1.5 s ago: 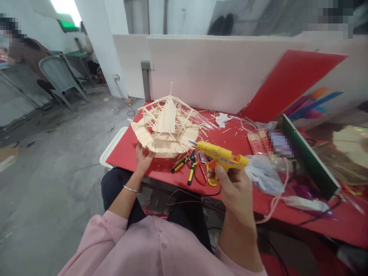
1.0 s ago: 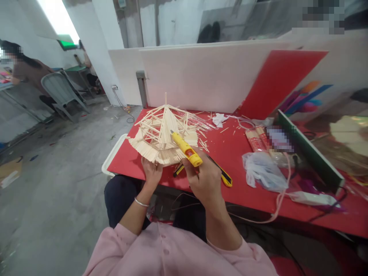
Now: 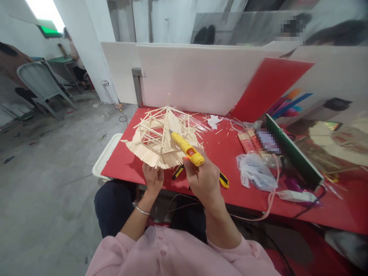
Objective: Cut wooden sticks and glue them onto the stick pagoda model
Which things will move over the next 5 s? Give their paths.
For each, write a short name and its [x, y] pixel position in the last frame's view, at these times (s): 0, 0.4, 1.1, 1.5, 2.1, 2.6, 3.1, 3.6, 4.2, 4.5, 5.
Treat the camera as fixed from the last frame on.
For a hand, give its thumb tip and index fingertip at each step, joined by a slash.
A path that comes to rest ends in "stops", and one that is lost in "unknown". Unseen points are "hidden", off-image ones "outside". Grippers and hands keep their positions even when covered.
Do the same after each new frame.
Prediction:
yellow hot glue gun: [187, 149] [187, 149] [186, 150] [186, 150] [186, 149] [187, 149] [184, 152] [183, 146] [183, 145] [182, 141] [188, 145]
left hand: [159, 167]/[160, 162] [142, 160]/[141, 147] unknown
right hand: [184, 158]/[187, 147] [183, 158]/[186, 148] [182, 159]/[185, 147] [182, 158]/[186, 147] [182, 157]/[186, 147] [183, 157]/[187, 146] [181, 161]/[186, 148] [180, 156]/[184, 144] [180, 155]/[184, 143] [180, 151]/[184, 140] [186, 154]/[185, 154]

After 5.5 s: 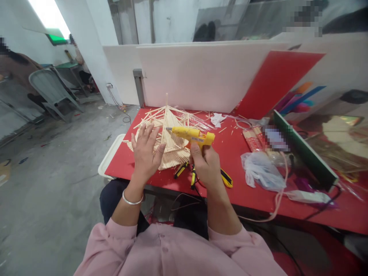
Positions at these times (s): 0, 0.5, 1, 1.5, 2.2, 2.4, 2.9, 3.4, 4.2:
yellow hot glue gun: [192, 136] [193, 141] [196, 141] [193, 145] [199, 148] [192, 142] [190, 152] [196, 158] [185, 161]
wooden stick pagoda model: [164, 138] [165, 137] [168, 139] [168, 140] [169, 141] [168, 142] [169, 142] [168, 141] [169, 145]
left hand: [163, 143]/[160, 127] [157, 143]/[158, 128] [157, 150]/[159, 134] [157, 153]/[160, 138] [160, 156]/[163, 143] [158, 157]/[160, 143] [162, 157]/[163, 144] [157, 159]/[160, 147] [154, 169]/[158, 157]
right hand: [192, 143]/[191, 152] [195, 150]/[193, 162] [198, 152]/[196, 160] [194, 157]/[193, 162] [195, 158]/[194, 157] [189, 154]/[191, 150] [187, 160]/[189, 154] [192, 167]/[193, 158] [186, 172]/[186, 159]

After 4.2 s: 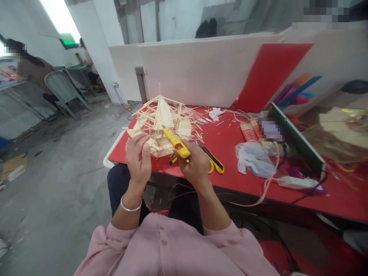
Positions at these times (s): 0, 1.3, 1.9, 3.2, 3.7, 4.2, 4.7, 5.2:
yellow hot glue gun: [177, 143] [175, 146] [184, 128] [206, 110] [191, 99] [195, 109] [197, 119] [187, 133]
left hand: [147, 145]/[151, 137] [148, 145]/[153, 138] [152, 144]/[156, 137] [161, 145]/[164, 139] [166, 147]/[170, 140] [164, 147]/[166, 141] [165, 149]/[168, 143] [165, 150]/[169, 145]
right hand: [177, 153]/[178, 142] [173, 154]/[174, 144] [182, 136]/[185, 129] [204, 116]/[204, 123] [189, 105]/[189, 110] [194, 114]/[194, 119] [200, 126]/[198, 131] [187, 141]/[188, 134]

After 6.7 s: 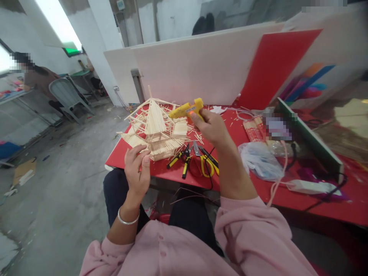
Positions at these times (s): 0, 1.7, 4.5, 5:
yellow hot glue gun: [187, 110] hidden [228, 148] [228, 148]
left hand: [147, 157]/[152, 152] [143, 159]/[149, 156] [140, 150]/[139, 146] [157, 161]/[158, 158]

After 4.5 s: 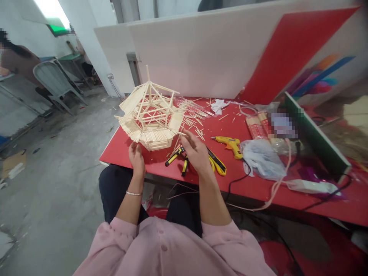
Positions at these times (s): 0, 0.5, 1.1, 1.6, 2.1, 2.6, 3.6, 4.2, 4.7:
left hand: [137, 145]/[135, 141] [155, 157]/[157, 154] [161, 156]/[163, 153] [161, 155]/[164, 154] [172, 162]/[172, 159] [169, 160]/[171, 160] [172, 152]/[171, 155] [172, 157]/[176, 155] [170, 156]/[172, 157]
right hand: [182, 139]/[181, 131] [194, 161]/[197, 174] [176, 168]/[172, 171] [173, 166]/[172, 161] [177, 167]/[175, 161] [190, 169]/[184, 162] [180, 170]/[181, 164] [175, 163]/[174, 158] [179, 162]/[177, 157]

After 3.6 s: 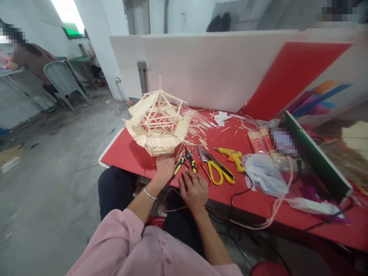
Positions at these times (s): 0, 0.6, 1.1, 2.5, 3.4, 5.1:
short wooden stick: hidden hidden hidden [189, 138] [179, 147] hidden
left hand: [174, 159]/[173, 162] [174, 164]/[178, 162] [173, 163]/[174, 164] [177, 162]/[179, 163] [173, 157]/[173, 152] unknown
right hand: [181, 179]/[183, 172] [177, 171]/[176, 165] [182, 170]/[180, 165] [193, 143]/[190, 142] [197, 143]/[190, 147] [202, 171]/[204, 164]

